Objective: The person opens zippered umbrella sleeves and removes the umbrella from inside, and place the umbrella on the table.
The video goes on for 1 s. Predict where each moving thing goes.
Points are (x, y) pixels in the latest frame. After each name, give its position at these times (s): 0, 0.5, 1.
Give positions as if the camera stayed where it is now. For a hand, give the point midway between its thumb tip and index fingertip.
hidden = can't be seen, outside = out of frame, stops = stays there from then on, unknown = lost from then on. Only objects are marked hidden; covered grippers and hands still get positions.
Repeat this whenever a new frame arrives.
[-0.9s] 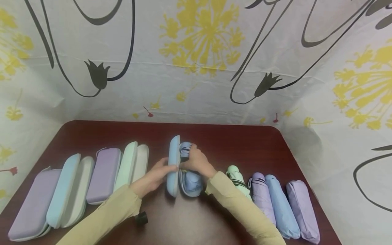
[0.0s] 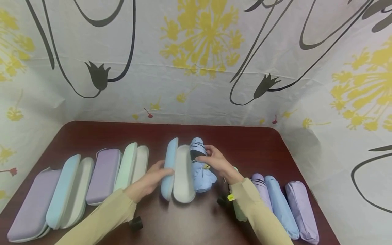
light blue zippered umbrella case: (177, 171) (168, 172) (167, 172)
light blue folded umbrella with dark stripes: (200, 166) (214, 176) (220, 184)
left hand: (173, 167) (164, 168) (163, 166)
right hand: (203, 153) (216, 162) (221, 170)

